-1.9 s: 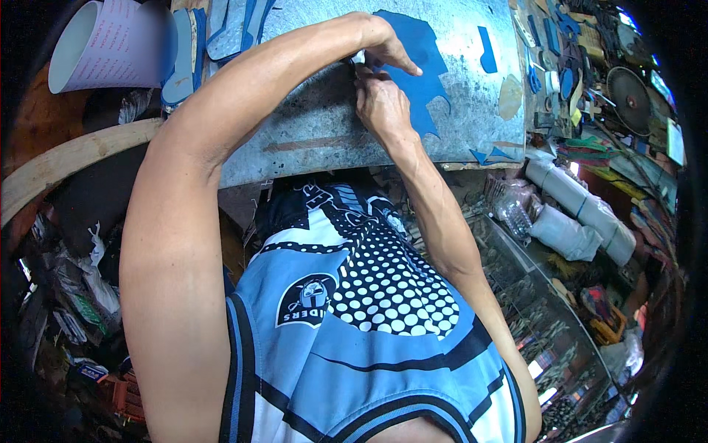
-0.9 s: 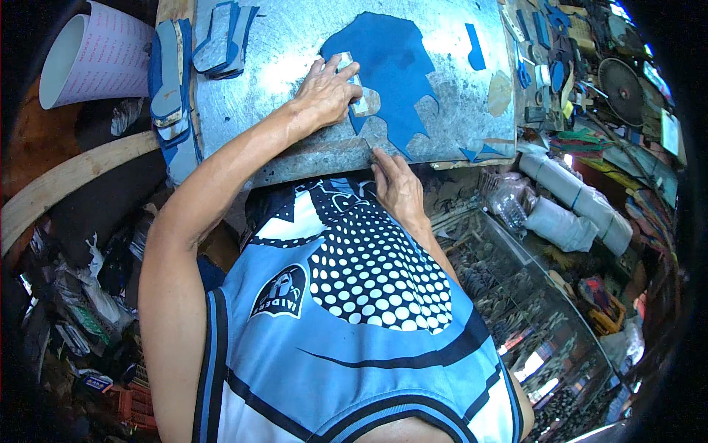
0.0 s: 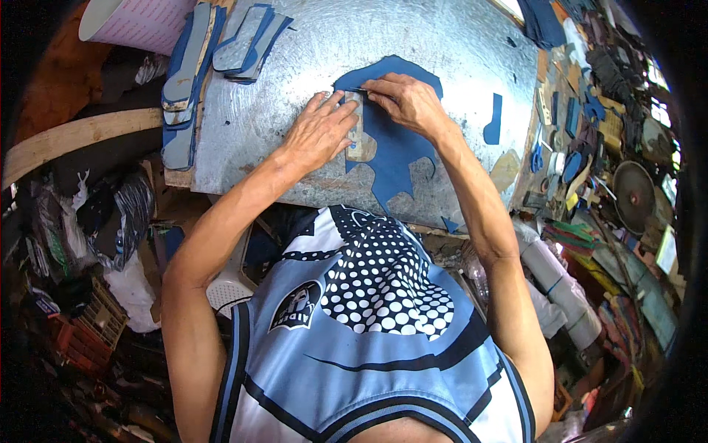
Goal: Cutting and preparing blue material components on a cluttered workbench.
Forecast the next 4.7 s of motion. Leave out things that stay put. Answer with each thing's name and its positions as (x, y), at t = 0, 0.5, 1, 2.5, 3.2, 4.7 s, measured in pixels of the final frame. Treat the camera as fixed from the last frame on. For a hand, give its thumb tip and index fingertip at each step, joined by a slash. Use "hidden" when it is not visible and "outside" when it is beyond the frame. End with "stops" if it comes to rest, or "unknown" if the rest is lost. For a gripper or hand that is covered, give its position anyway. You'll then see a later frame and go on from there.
slim metal cutting knife: (364, 92) (357, 95) (355, 98) (361, 105) (363, 133) (380, 153)
right hand: (376, 95)/(369, 85) (373, 98)/(364, 87) (370, 102)/(362, 90) (365, 119)/(371, 104) (366, 142)/(368, 132) (389, 168)/(385, 153)

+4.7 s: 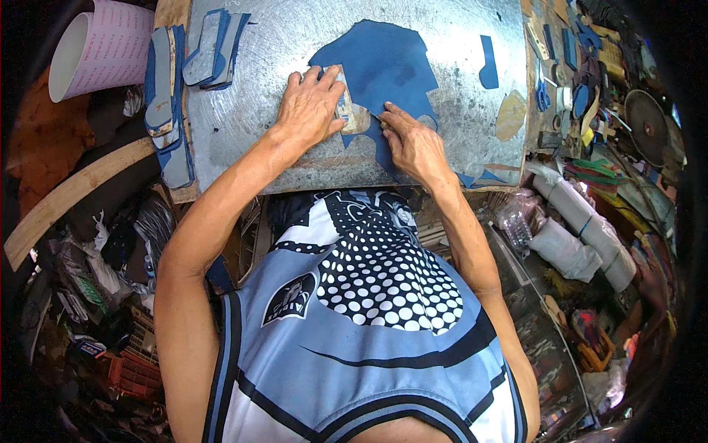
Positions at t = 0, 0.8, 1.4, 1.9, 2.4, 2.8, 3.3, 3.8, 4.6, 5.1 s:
L-shaped cardboard template: (347, 106) (347, 106) (347, 106) (347, 106) (347, 106) (347, 106) (347, 106) (347, 106) (347, 106) (362, 94)
slim metal cutting knife: (379, 120) (373, 139) (388, 176) (357, 136) (346, 135) (359, 136) (367, 132) (369, 128) (368, 105) (391, 73)
left hand: (339, 121)/(337, 86) (349, 123)/(342, 89) (349, 121)/(344, 98) (342, 120)/(342, 95) (335, 125)/(334, 92) (340, 125)/(332, 91) (348, 126)/(335, 91) (348, 127)/(336, 92) (350, 116)/(335, 87) (354, 81)/(337, 63)
right hand: (392, 132)/(385, 118) (376, 148)/(380, 135) (387, 179)/(387, 162) (368, 142)/(357, 133) (364, 139)/(350, 130) (373, 137)/(361, 127) (380, 134)/(369, 127) (386, 124)/(375, 120) (382, 102)/(368, 99) (384, 72)/(383, 74)

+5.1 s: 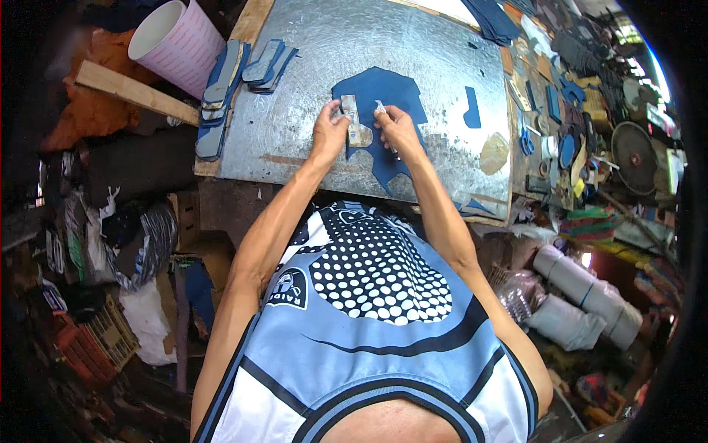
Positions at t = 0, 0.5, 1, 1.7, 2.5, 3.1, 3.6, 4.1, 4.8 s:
large blue leather sheet: (382, 97) (382, 97) (382, 97) (428, 114) (420, 104) (410, 107) (407, 99) stops
L-shaped cardboard template: (354, 124) (364, 115) (375, 125) (351, 128) (361, 117) (368, 127) (364, 130) (347, 136) (435, 92)
slim metal cutting knife: (383, 113) (399, 115) (408, 118) (404, 116) (364, 81) (384, 95) (368, 105) (366, 105) (443, 116)
small blue leather cutout: hidden hidden hidden (330, 145) (348, 141) (354, 157) (353, 151) (332, 156) (439, 79)
left hand: (350, 116)/(339, 102) (380, 147)/(384, 130) (378, 154)/(369, 125) (340, 131)/(341, 117) (354, 114)/(355, 127) (356, 134)/(354, 148) (356, 115)/(347, 130) (340, 118)/(332, 133) (327, 119)/(322, 133)
right hand: (376, 111)/(376, 114) (390, 114)/(395, 119) (398, 118)/(401, 122) (392, 121)/(402, 117) (356, 85)/(367, 89) (383, 97)/(385, 92) (375, 108)/(372, 102) (377, 107)/(371, 100) (436, 120)/(437, 105)

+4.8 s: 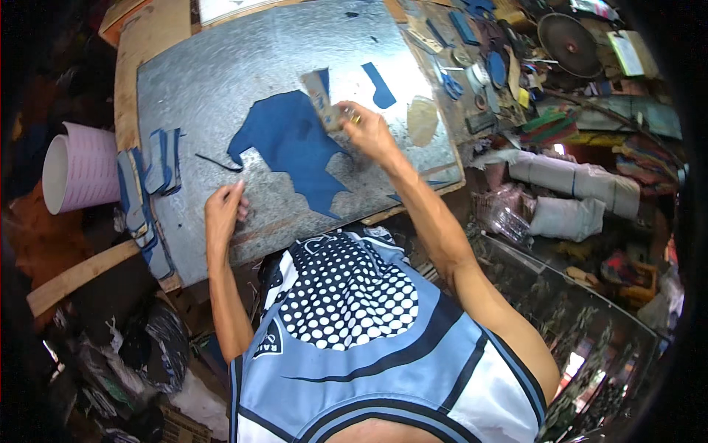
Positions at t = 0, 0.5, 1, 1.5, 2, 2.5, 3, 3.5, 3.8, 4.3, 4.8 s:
L-shaped cardboard template: (322, 102) (379, 86) (382, 82) (307, 171) (298, 173) (301, 177) (303, 177) (303, 177) (301, 179) stops
slim metal cutting knife: (350, 114) (394, 96) (397, 93) (334, 193) (324, 194) (346, 190) (343, 188) (342, 187) (341, 186) (387, 250) (476, 170)
small blue leather cutout: (323, 82) (380, 97) (378, 90) stops
left hand: (241, 181)/(245, 193) (218, 224)/(226, 232) (256, 274)/(251, 277) (241, 133)/(231, 121) (240, 128)/(230, 123) (302, 186)/(283, 150) (307, 188)/(285, 151) (310, 193)/(286, 151) (310, 193)/(288, 152) (305, 184)/(278, 149) (249, 173)/(227, 154)
right hand: (343, 122)/(339, 105) (385, 101)/(397, 88) (387, 98)/(402, 82) (324, 194)/(334, 167) (310, 198)/(322, 174) (340, 193)/(337, 175) (339, 194)/(335, 177) (338, 191)/(336, 176) (340, 193)/(337, 177) (397, 234)/(386, 230) (478, 173)/(486, 160)

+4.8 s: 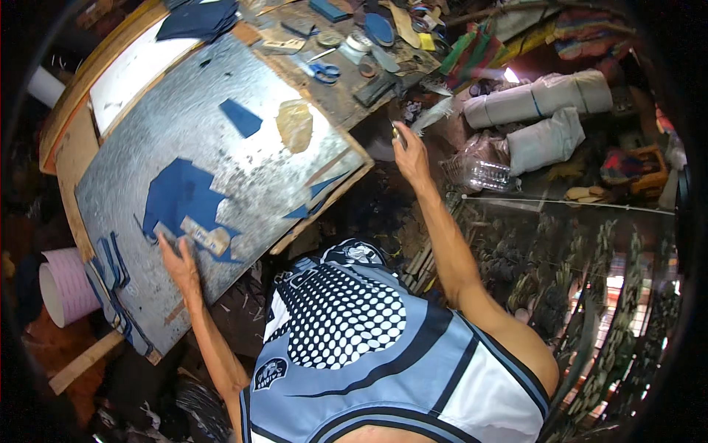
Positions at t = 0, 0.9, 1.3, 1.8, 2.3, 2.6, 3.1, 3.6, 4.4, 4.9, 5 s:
slim metal cutting knife: (398, 135) (406, 99) (393, 100) (408, 100) (405, 96) (400, 102) (410, 105) (397, 107) (403, 94) (399, 99) (386, 111)
left hand: (189, 237)/(167, 228) (196, 252)/(175, 253) unknown
right hand: (402, 136)/(404, 120) (402, 109)/(392, 99) (397, 109)/(386, 101) (403, 106)/(393, 94) (406, 101)/(396, 87) (402, 103)/(392, 89) (405, 104)/(392, 91) (403, 109)/(392, 98) (399, 104)/(389, 96) (401, 106)/(392, 95) (398, 110)/(387, 101)

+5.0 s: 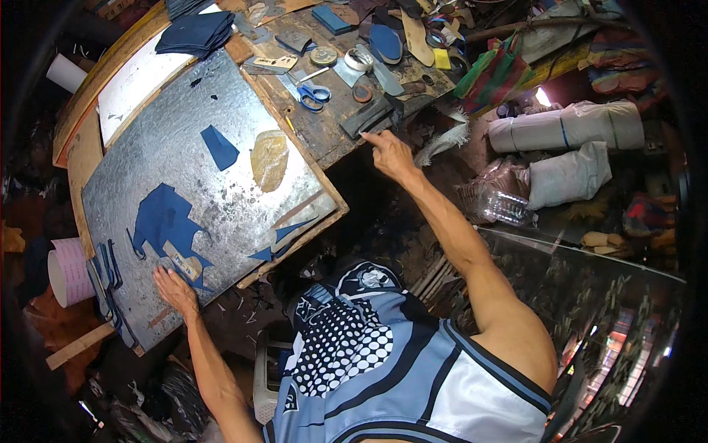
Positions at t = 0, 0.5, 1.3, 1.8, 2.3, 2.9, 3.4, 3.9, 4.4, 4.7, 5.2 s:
slim metal cutting knife: (370, 141) (374, 135) (373, 146) (366, 139) (394, 126) (374, 143) (371, 144) (379, 134) (385, 132) (376, 140) (373, 145)
right hand: (382, 140)/(371, 130) (379, 144)/(367, 131) (376, 145)/(368, 131) (372, 144)/(361, 131) (391, 133)/(380, 118) (380, 141)/(370, 127) stops

